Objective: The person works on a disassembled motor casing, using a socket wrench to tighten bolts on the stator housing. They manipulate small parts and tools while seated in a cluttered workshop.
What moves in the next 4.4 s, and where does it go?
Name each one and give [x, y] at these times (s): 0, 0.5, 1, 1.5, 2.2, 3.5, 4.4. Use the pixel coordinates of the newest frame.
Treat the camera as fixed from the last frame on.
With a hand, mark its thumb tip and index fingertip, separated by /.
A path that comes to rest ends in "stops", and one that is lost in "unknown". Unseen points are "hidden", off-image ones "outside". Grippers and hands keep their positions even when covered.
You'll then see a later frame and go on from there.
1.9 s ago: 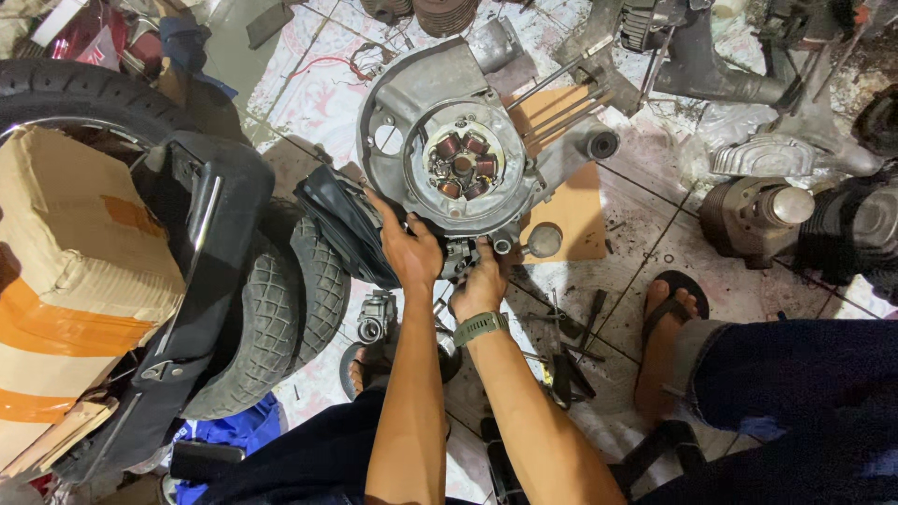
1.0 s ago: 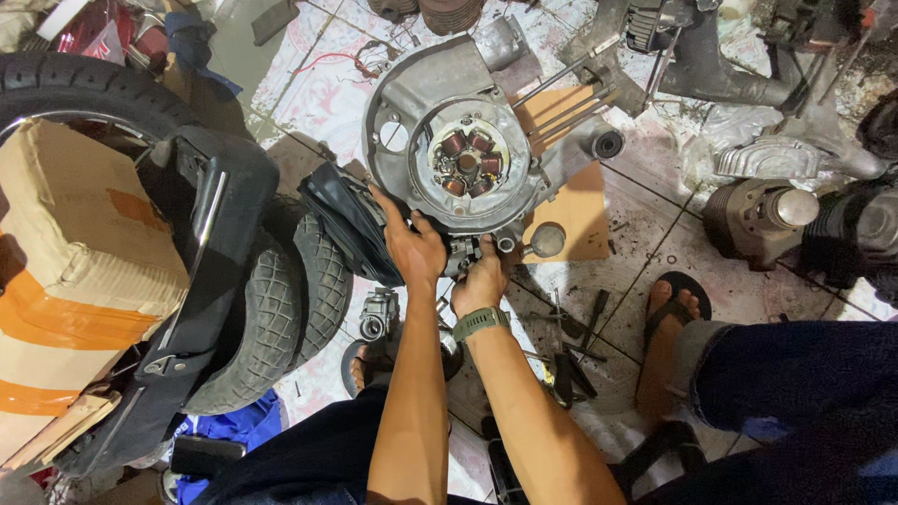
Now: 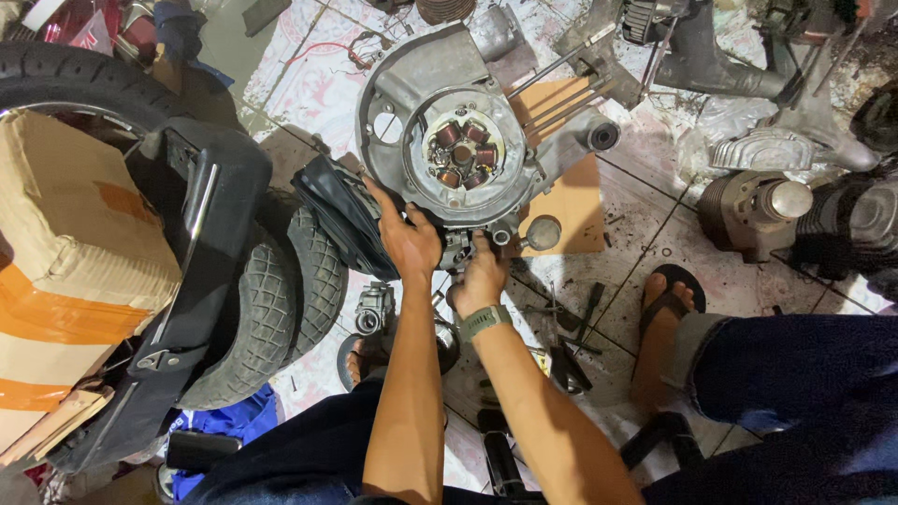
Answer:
small silver combination wrench: [530, 282] [524, 282] [519, 282] [504, 265] [490, 261] [496, 268] [488, 268]
right hand: [474, 233]/[474, 242] [530, 315]/[536, 304] [514, 299]/[522, 291] [488, 252]/[496, 249] [478, 235]/[488, 244] [480, 255]/[491, 251] [475, 248]/[484, 254]

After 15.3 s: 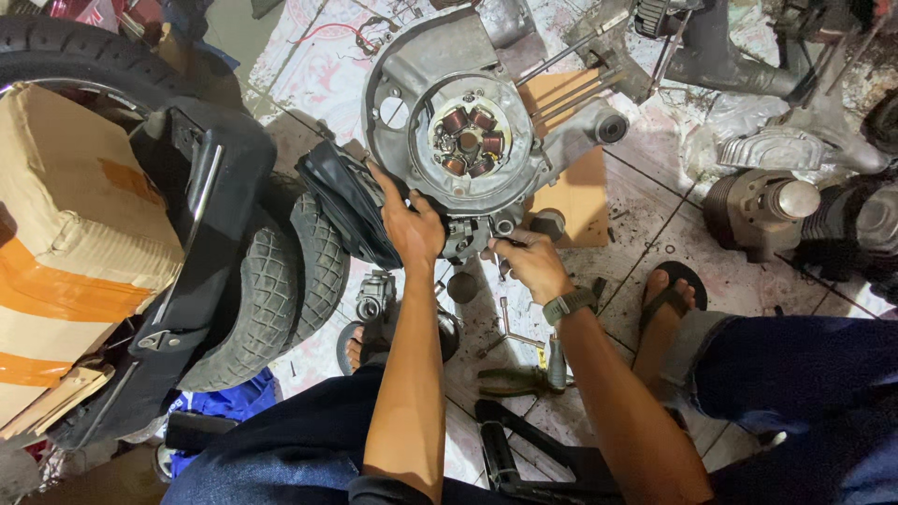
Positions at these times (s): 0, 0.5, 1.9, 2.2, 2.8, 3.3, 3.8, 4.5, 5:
right hand: [491, 240]/[494, 240] [482, 231]/[488, 236] [487, 243]/[491, 239] [485, 238]/[486, 237] [484, 241]/[490, 250] [478, 226]/[487, 236] [487, 238]/[489, 240] stops

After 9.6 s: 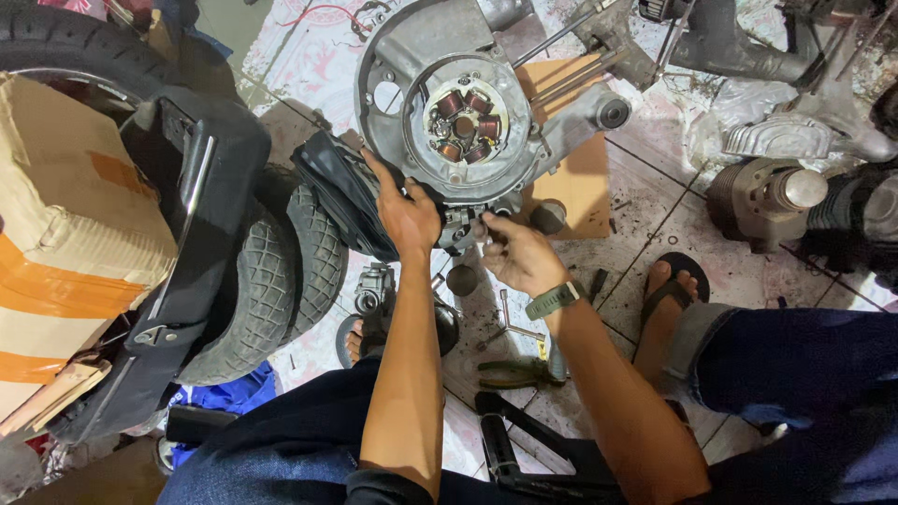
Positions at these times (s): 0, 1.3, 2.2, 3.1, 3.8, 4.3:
small silver combination wrench: [488, 241] [486, 255] [467, 245] stops
right hand: [482, 214]/[487, 226] [482, 236]/[472, 239] [479, 208]/[479, 221] stops

